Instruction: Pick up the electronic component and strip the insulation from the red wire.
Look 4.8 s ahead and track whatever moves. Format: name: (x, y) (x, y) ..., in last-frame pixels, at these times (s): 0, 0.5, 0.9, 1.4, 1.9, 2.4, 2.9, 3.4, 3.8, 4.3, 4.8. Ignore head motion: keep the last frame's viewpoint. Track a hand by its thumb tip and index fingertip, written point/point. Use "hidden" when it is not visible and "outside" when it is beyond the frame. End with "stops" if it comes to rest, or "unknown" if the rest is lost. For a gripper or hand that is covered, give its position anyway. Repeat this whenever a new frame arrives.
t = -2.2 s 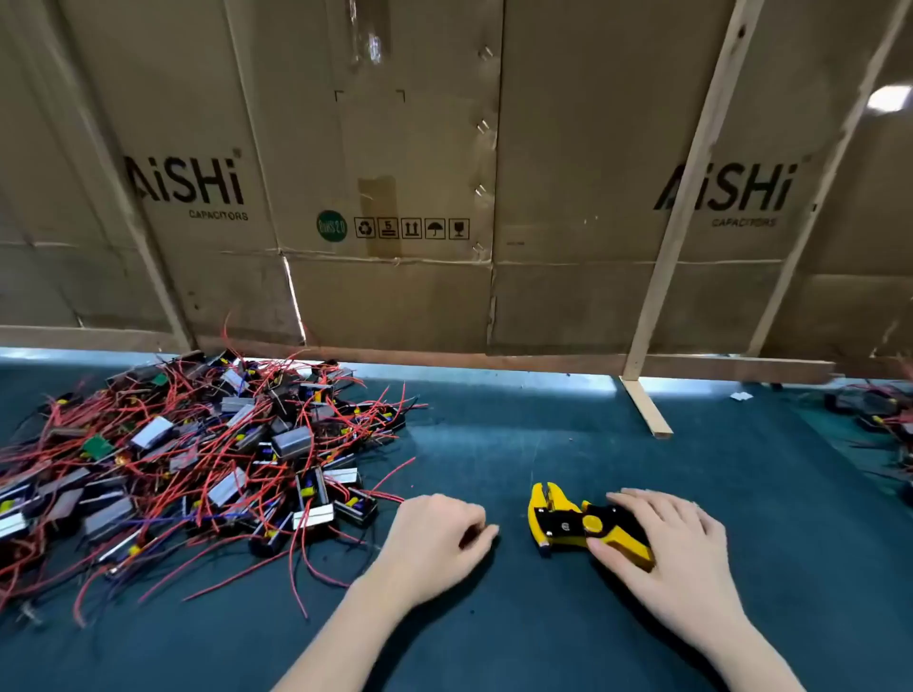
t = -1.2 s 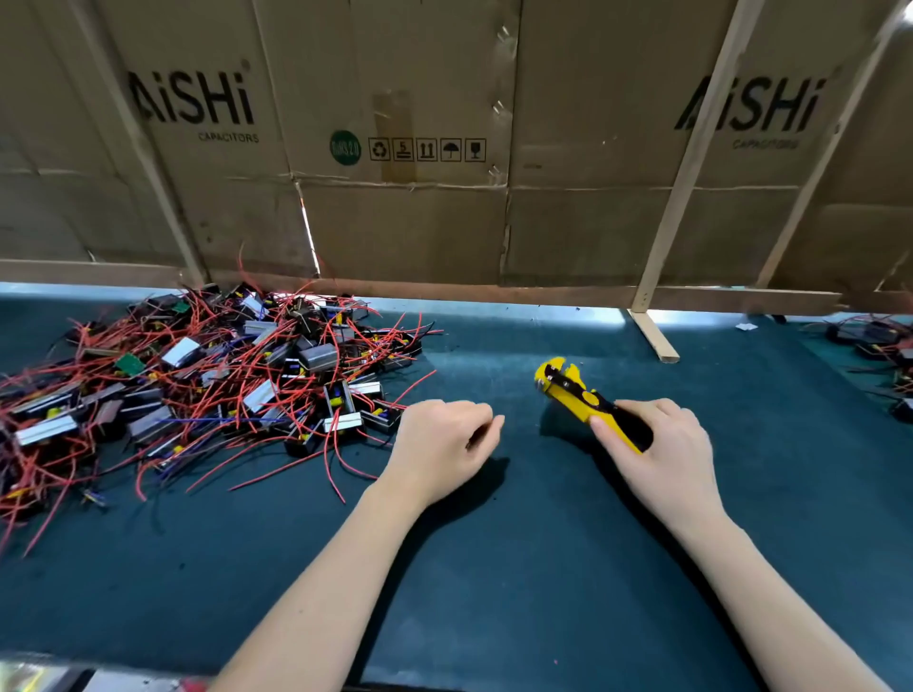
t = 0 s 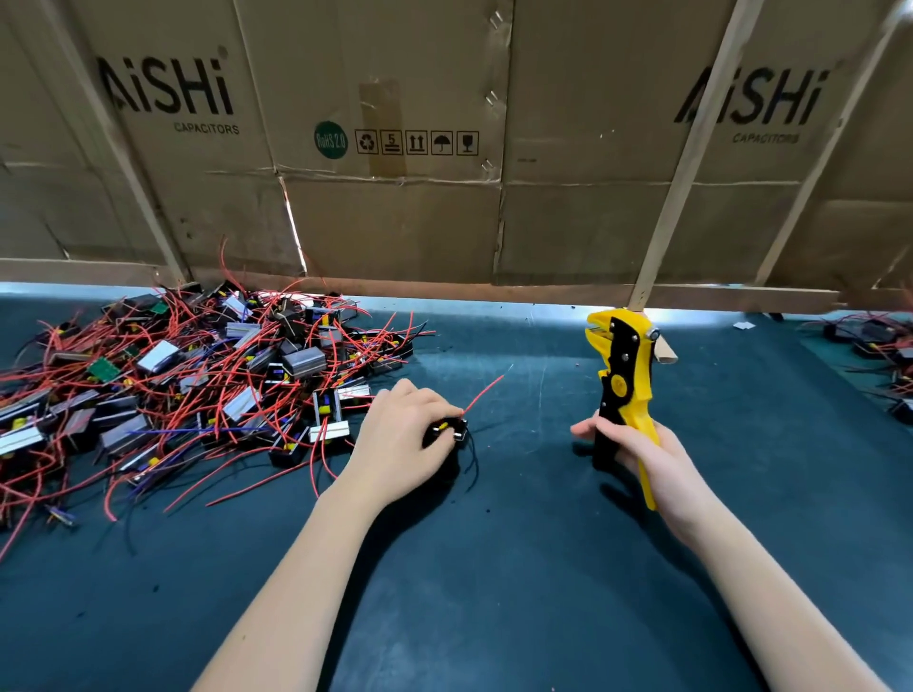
yellow and black wire stripper: (622, 388) (610, 380) (554, 398) (542, 403) (541, 405) (548, 394) (570, 393) (552, 397) (542, 405) stops
black component with red and black wires: (445, 431) (452, 415) hidden hidden hidden hidden (434, 441) (445, 423) (448, 433) (424, 411) (421, 411)
left hand: (454, 421)/(467, 407) (476, 403)/(482, 408) (456, 389)/(465, 397) (459, 391)/(470, 401) (461, 390)/(471, 401) (461, 394)/(477, 399) (441, 455)/(467, 437) (454, 391)/(474, 391) (467, 398)/(469, 421) (459, 403)/(464, 421) (452, 411)/(459, 423)
right hand: (600, 426)/(577, 435) (587, 404)/(566, 430) (549, 397)/(530, 463) (539, 398)/(529, 477) (538, 404)/(523, 476) (548, 386)/(557, 455) (558, 394)/(534, 452) (542, 400)/(525, 466) (537, 408)/(520, 476) (533, 415)/(521, 485) (535, 407)/(524, 473)

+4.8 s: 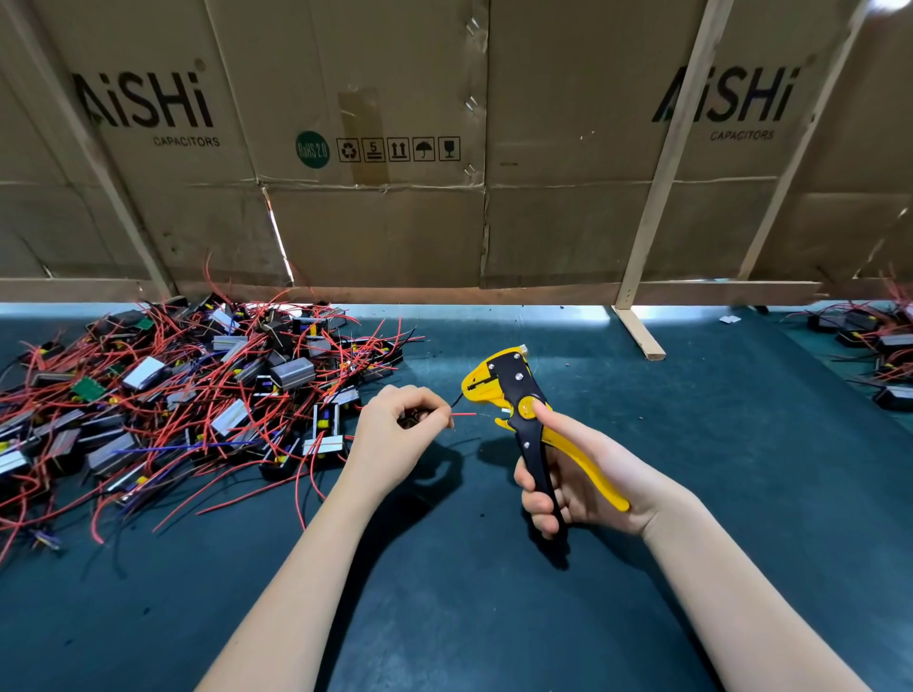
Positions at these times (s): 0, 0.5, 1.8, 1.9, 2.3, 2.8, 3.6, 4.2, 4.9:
yellow and black wire stripper: (529, 411) (529, 404) (575, 378) (569, 377) (580, 376) (557, 385) (549, 393) (549, 395) (537, 406)
black component with red and black wires: (411, 418) (413, 425) (742, 436) stops
grey-topped black component with wires: (325, 419) (325, 419) hidden hidden (358, 401) (432, 419) (448, 442) (446, 440) (446, 433)
left hand: (442, 417)/(450, 429) (442, 424)/(445, 436) (421, 370)/(416, 351) (371, 386)/(341, 373) (381, 408)/(355, 370) (462, 415)/(454, 426) (467, 408)/(468, 409) (473, 412)/(482, 427) (455, 397)/(464, 416)
right hand: (524, 410)/(516, 476) (531, 395)/(546, 473) (575, 401)/(534, 452) (569, 387)/(531, 438) (548, 398)/(531, 431) (545, 402)/(515, 438) (534, 414)/(519, 456) (547, 393)/(520, 456) (532, 416)/(520, 476)

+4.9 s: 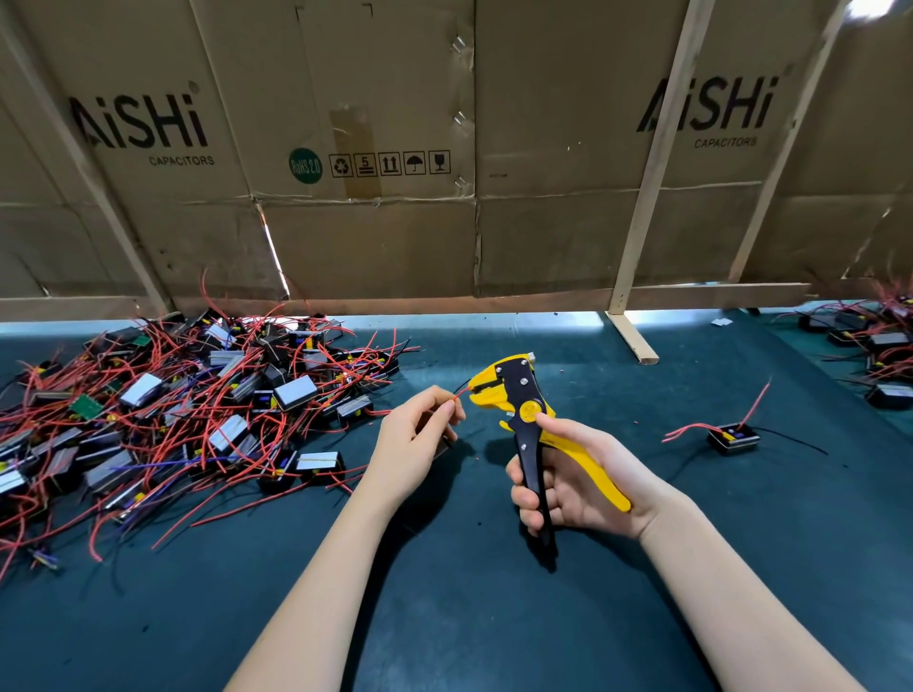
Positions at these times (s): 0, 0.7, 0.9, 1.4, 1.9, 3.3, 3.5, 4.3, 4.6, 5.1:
yellow and black wire stripper: (531, 414) (537, 409) (538, 411) (546, 399) (534, 413) (546, 415) (545, 415) (546, 415) (546, 413) (531, 416)
grey-topped black component with wires: (441, 442) (434, 432) (431, 432) (436, 459) (434, 460) (423, 433) (525, 356) (682, 407) stops
white-labelled black component with wires: (318, 465) (318, 465) (318, 465) (318, 465) (318, 465) (318, 465) (318, 465) (325, 464) (407, 450) (438, 453)
left hand: (450, 406)/(459, 425) (452, 409)/(460, 427) (451, 411)/(457, 428) (448, 409)/(457, 394) (458, 405)/(463, 415) (446, 440)/(430, 431) (557, 358)/(536, 351) (305, 486)/(341, 470) (428, 439)/(428, 442) (443, 422)/(444, 425)
right hand: (526, 423)/(515, 483) (531, 409)/(520, 468) (531, 407)/(528, 466) (542, 403)/(519, 462) (528, 425)/(517, 483) (533, 419)/(515, 464) (536, 427)/(518, 461) (536, 421)/(516, 459) (535, 422)/(517, 463) (528, 429)/(510, 480)

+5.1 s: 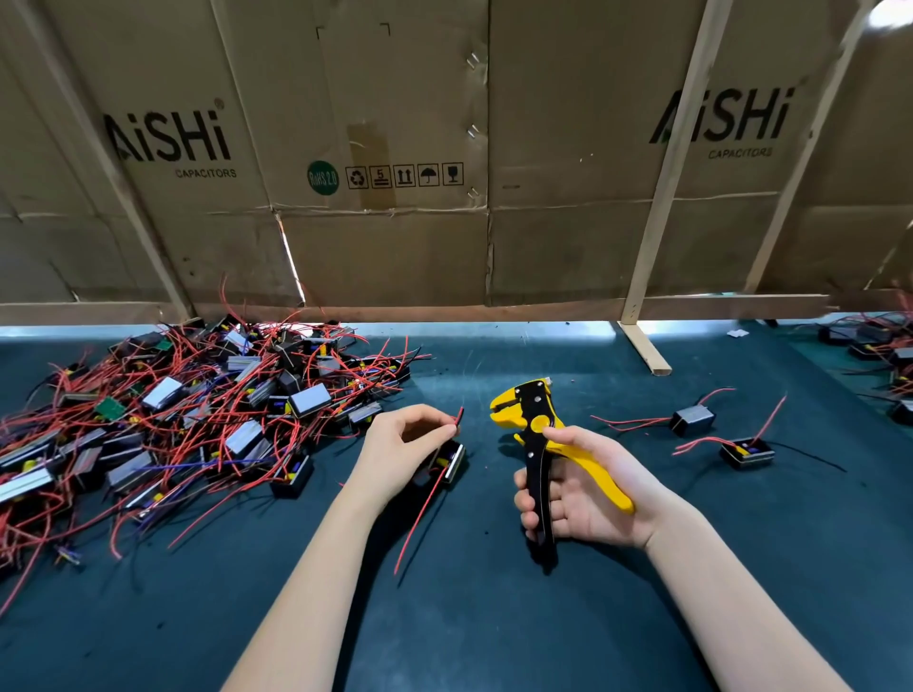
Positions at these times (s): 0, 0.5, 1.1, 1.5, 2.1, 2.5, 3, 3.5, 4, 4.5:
white-labelled black component with wires: (447, 461) (458, 465) (446, 462) (453, 460) (449, 461) (451, 459) (457, 463) (457, 468) (455, 470) (459, 412)
left hand: (452, 431)/(453, 433) (459, 434)/(457, 424) (460, 436)/(463, 439) (466, 434)/(469, 433) (466, 435)/(470, 436) (452, 431)/(466, 428) (464, 432)/(469, 431) (471, 433)/(474, 439) (470, 435)/(472, 441) (465, 368)/(468, 373)
right hand: (536, 439)/(517, 490) (531, 440)/(518, 498) (537, 436)/(523, 495) (533, 440)/(522, 500) (526, 438)/(532, 501) (539, 420)/(546, 483) (537, 430)/(524, 484) (529, 437)/(529, 501) (536, 418)/(533, 479) (539, 443)/(523, 478)

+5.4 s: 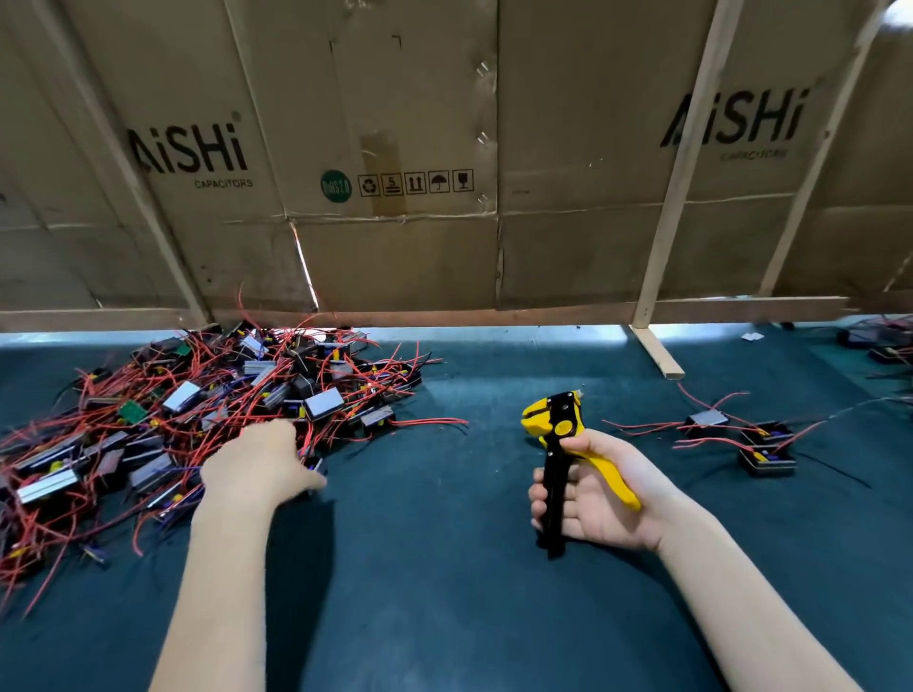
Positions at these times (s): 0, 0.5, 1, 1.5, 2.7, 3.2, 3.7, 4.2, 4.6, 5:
yellow and black wire stripper: (562, 431) (562, 432) (559, 431) (559, 432) (548, 434) (546, 430) (554, 430) (539, 438) (538, 439) (559, 427)
black component with yellow dot and wires: (311, 469) (412, 478) (449, 458) (454, 459) (463, 458) (463, 458) (468, 467) (476, 465) stops
left hand: (325, 478)/(294, 466) (404, 487)/(407, 464) (465, 425)/(447, 421) (479, 452)/(471, 449) (470, 437)/(477, 441) (468, 436)/(471, 439) (471, 442)/(476, 441) (482, 442)/(487, 446) (478, 445)/(481, 449) (490, 447)/(486, 450)
right hand: (555, 450)/(534, 481) (554, 450)/(536, 482) (551, 450)/(534, 484) (552, 452)/(534, 487) (545, 436)/(545, 502) (548, 425)/(557, 490) (550, 429)/(537, 490) (537, 439)/(537, 506) (537, 437)/(542, 507) (547, 428)/(532, 483)

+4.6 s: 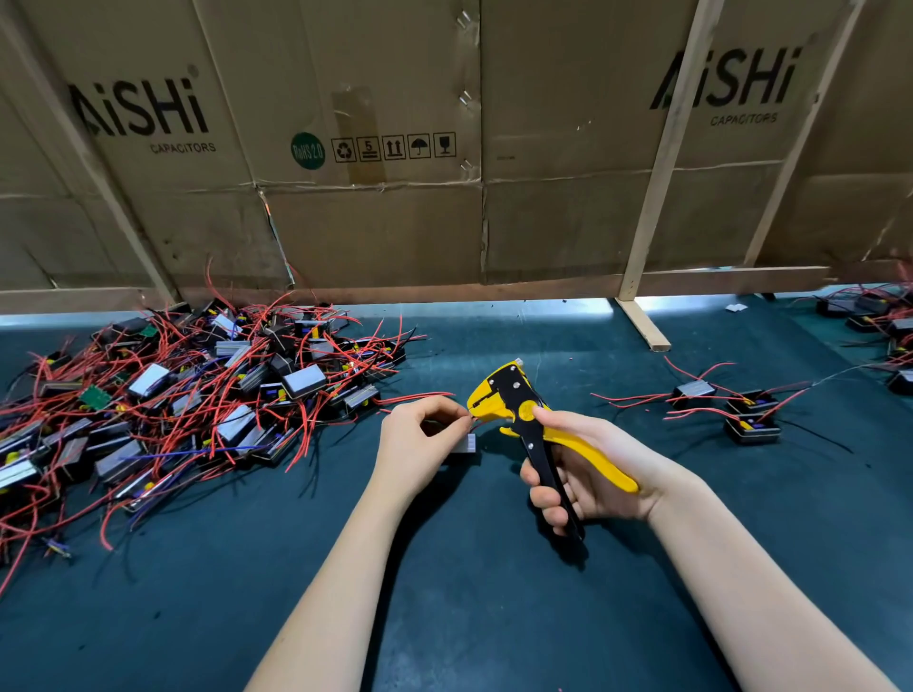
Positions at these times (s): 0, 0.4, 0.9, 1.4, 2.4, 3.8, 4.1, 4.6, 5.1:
yellow and black wire stripper: (528, 414) (549, 401) (554, 408) (556, 406) (556, 406) (555, 407) (555, 407) (549, 404) (540, 405)
black component with yellow dot and wires: (462, 445) (464, 443) (516, 348) (798, 353) stops
grey block component with red wires: (304, 381) (304, 381) (304, 381) (304, 381) (438, 418) (466, 432) (457, 426) (453, 429) (444, 429)
left hand: (466, 422)/(469, 426) (478, 424)/(474, 427) (550, 351)/(541, 334) (463, 339)/(459, 314) (451, 419)/(453, 414) (492, 429)/(486, 433) (475, 424)/(465, 434) (475, 423)/(475, 423) (454, 411)/(461, 409)
right hand: (527, 412)/(533, 482) (537, 402)/(522, 459) (543, 415)/(525, 453) (544, 414)/(525, 452) (544, 414)/(524, 454) (544, 414)/(523, 454) (544, 413)/(523, 454) (535, 421)/(521, 461) (536, 424)/(519, 473)

